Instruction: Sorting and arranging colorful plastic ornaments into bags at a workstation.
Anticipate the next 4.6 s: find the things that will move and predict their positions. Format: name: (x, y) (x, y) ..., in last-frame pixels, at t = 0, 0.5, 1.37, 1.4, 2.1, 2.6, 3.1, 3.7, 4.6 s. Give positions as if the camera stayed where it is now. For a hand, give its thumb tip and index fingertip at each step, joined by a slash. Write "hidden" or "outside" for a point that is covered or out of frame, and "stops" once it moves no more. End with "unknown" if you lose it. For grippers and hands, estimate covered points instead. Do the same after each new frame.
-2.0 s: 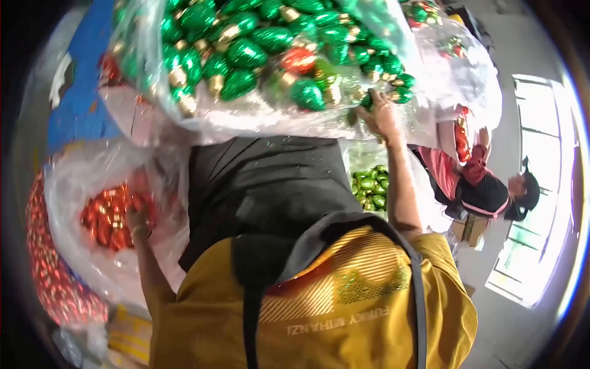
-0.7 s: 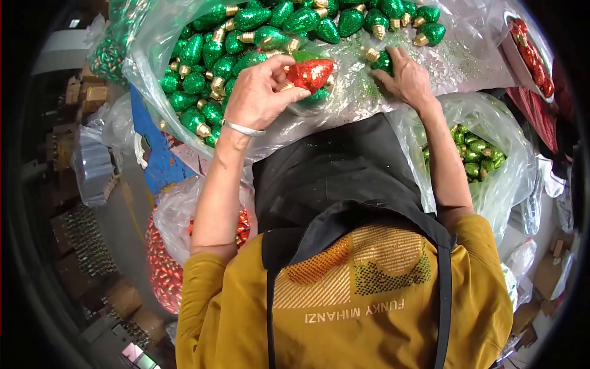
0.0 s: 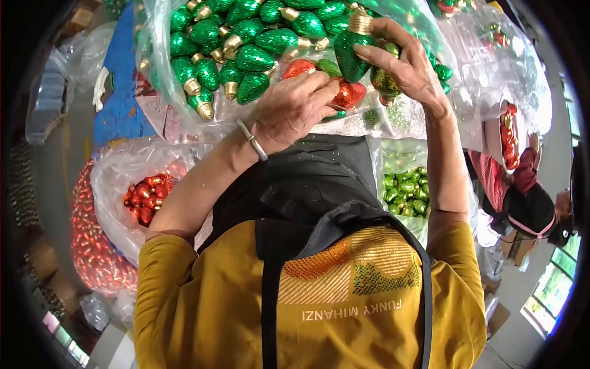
clear plastic tub: (318, 90) (329, 84) (339, 94) (341, 94) (333, 92) (332, 98) (334, 98) (331, 96) (329, 93)
red glitter bulb ornament: (347, 94) (343, 94) (360, 113) stops
dark green glitter bulb ornament: (352, 53) (344, 56) (337, 64) (340, 65) (331, 63) (331, 63) (331, 63) (331, 63) hidden
lime glitter bulb ornament: (386, 76) hidden hidden hidden (408, 98) (336, 76) (355, 64) (318, 86) (317, 78)
left hand: (330, 109)/(335, 85) (323, 114)/(332, 97) (341, 125)/(362, 99) (340, 125)/(361, 98) (333, 129)/(352, 108) (314, 135)/(332, 126) (311, 135)/(332, 125) (318, 139)/(333, 128) (326, 137)/(337, 126)
right hand: (361, 54)/(362, 26) (363, 71)/(363, 59) (365, 74)/(378, 74) (367, 69)/(382, 72) (422, 108)/(421, 84) (337, 55)/(347, 40) (354, 70)/(376, 44) (333, 111)/(334, 83) (308, 81)/(328, 54)

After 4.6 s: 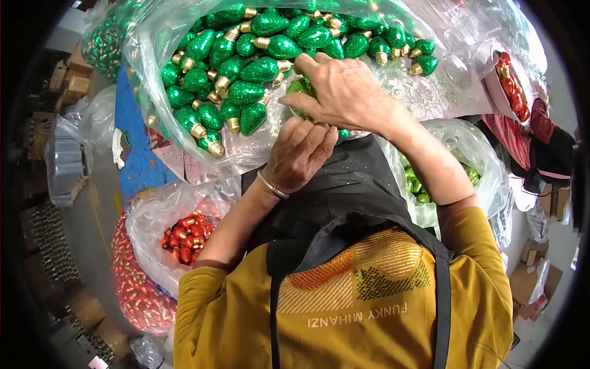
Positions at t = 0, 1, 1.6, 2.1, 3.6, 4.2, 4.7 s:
clear plastic tub: (321, 103) (321, 106) (325, 103) (331, 97) (447, 68) outside outside
red glitter bulb ornament: (347, 113) (347, 113) (327, 121) (338, 116) (447, 60) outside outside
dark green glitter bulb ornament: hidden hidden hidden (330, 59) (455, 39) hidden hidden
lime glitter bulb ornament: (301, 94) (310, 90) (306, 100) hidden (407, 34) hidden hidden
left hand: (327, 145)/(333, 132) (335, 140)/(334, 121) (335, 132)/(330, 94) (344, 131)/(332, 82) (305, 138)/(301, 122) (318, 154)/(305, 130) (295, 174)/(294, 159)
right hand: (293, 100)/(304, 69) (315, 80)/(331, 67) (330, 102)/(324, 89) (335, 91)/(327, 76) (458, 81)/(466, 77) outside outside

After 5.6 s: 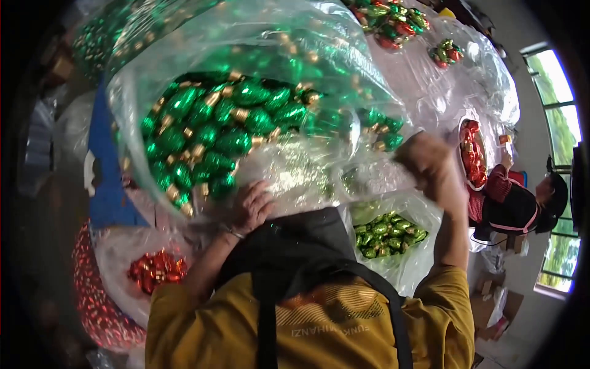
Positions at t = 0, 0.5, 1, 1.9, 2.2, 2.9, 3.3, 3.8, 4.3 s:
clear plastic tub: (373, 175) (324, 169) (291, 156) (291, 156) (291, 156) (291, 156) (291, 156) (302, 176) (305, 178)
red glitter bulb ornament: hidden hidden hidden (150, 263) (164, 253) (183, 198) (205, 153) (289, 180) (284, 190)
dark green glitter bulb ornament: hidden hidden hidden hidden hidden (227, 134) (224, 113) (313, 164) (331, 198)
lime glitter bulb ornament: hidden hidden hidden hidden hidden hidden (404, 205) (306, 213) (306, 213)
left hand: (272, 204)/(268, 197) (189, 267)/(185, 265) (157, 262)/(150, 266) (152, 267)/(151, 257) (145, 233)/(154, 232) (223, 138)/(209, 123) (233, 126)/(218, 97) (312, 177)/(321, 147) (278, 199)/(274, 191)
right hand: (407, 159)/(405, 153) (329, 172)/(329, 152) (381, 180)/(379, 176) (369, 213)/(369, 210) (357, 228)/(358, 225) (376, 232)/(384, 219) (385, 208)/(408, 188) (316, 185)/(329, 161) (346, 171)/(340, 165)

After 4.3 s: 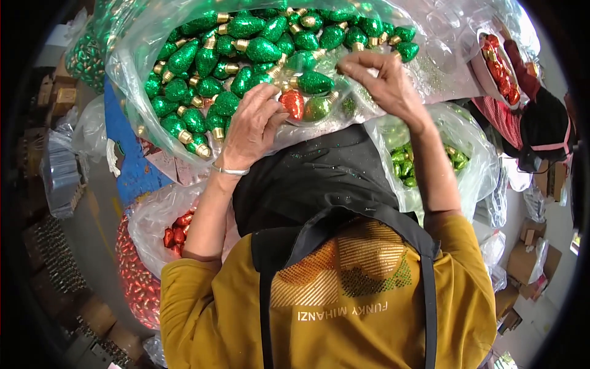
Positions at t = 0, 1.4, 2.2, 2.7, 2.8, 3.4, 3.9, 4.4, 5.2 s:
left hand: (287, 116)/(281, 106) (278, 123)/(286, 115) (276, 114)/(278, 108) (280, 108)/(281, 101) (278, 109)/(277, 102) (279, 113)/(279, 107) (278, 109)/(278, 104) (272, 111)/(274, 103) (172, 191)/(170, 187)
right hand: (348, 63)/(343, 63) (296, 122)/(285, 103) (290, 109)/(294, 95) (306, 116)/(293, 99) (312, 114)/(298, 98) (307, 90)/(306, 85) (320, 99)/(314, 92) (324, 89)/(325, 81) (402, 138)/(403, 139)

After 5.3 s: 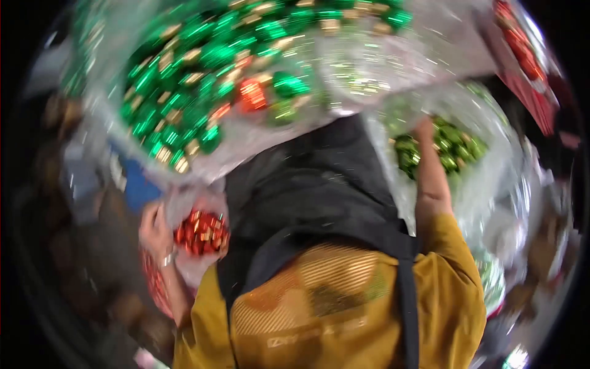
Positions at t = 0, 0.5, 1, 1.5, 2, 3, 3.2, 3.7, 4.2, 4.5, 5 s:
clear plastic tub: (272, 92) (272, 92) (272, 92) (272, 92) (272, 92) (278, 129) (267, 120) (256, 117) (262, 107) (267, 112) (263, 116)
red glitter bulb ornament: hidden hidden hidden hidden (180, 233) (281, 134) (260, 143) (247, 140) stops
dark green glitter bulb ornament: hidden hidden hidden (350, 64) (324, 81) (274, 90) (264, 94) (227, 104) (202, 133) (239, 125) (211, 118)
lime glitter bulb ornament: hidden (424, 151) (415, 151) (398, 149) (361, 148) (298, 115) (292, 117) (270, 96) hidden hidden hidden
left hand: (161, 209)/(159, 205) (205, 229)/(207, 231) (221, 231)/(222, 232) (227, 215)/(224, 217) (185, 228)/(178, 231) (276, 127)/(273, 114) (265, 141)/(257, 125) (265, 166)/(259, 149) (257, 157)/(258, 150) (251, 165)/(257, 158) (246, 165)/(253, 159)
right hand: (412, 118)/(413, 118) (435, 126)/(429, 122) (317, 24)/(298, 18) (378, 85)/(381, 76) (323, 115)/(331, 92) (267, 117)/(283, 100) (264, 120)/(281, 103) (261, 104)/(263, 80) (226, 124)/(222, 116) (251, 98)/(248, 93) (234, 107)/(234, 103)

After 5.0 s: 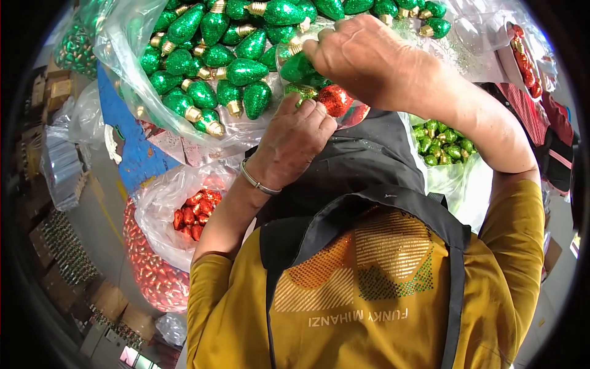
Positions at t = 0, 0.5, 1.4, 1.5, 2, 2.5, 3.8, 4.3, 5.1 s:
clear plastic tub: (323, 85) (324, 80) (312, 77) (313, 77) (313, 73) (325, 71) stops
red glitter bulb ornament: (333, 100) (333, 100) (333, 100) (333, 100) (333, 100) (333, 100) (333, 100) (333, 100) (346, 86)
dark green glitter bulb ornament: (301, 68) (299, 87) hidden hidden hidden hidden hidden (305, 70) hidden
lime glitter bulb ornament: hidden (376, 78) (381, 87) (357, 72) (359, 76) (361, 80) hidden (323, 59) hidden
left hand: (316, 128)/(325, 122) (314, 128)/(320, 124) (323, 126)/(318, 105) (319, 123)/(315, 102) (315, 115)/(319, 97) (319, 112)/(322, 101) (321, 103)/(326, 91) (319, 103)/(324, 95) (314, 83)/(315, 61)
right hand: (334, 63)/(332, 59) (326, 81)/(319, 68) (311, 72)/(308, 62) (313, 77)/(309, 69) (310, 70)/(310, 66) (279, 49)/(290, 41) (325, 63)/(312, 42) (334, 66)/(334, 56) (333, 80)/(325, 64)

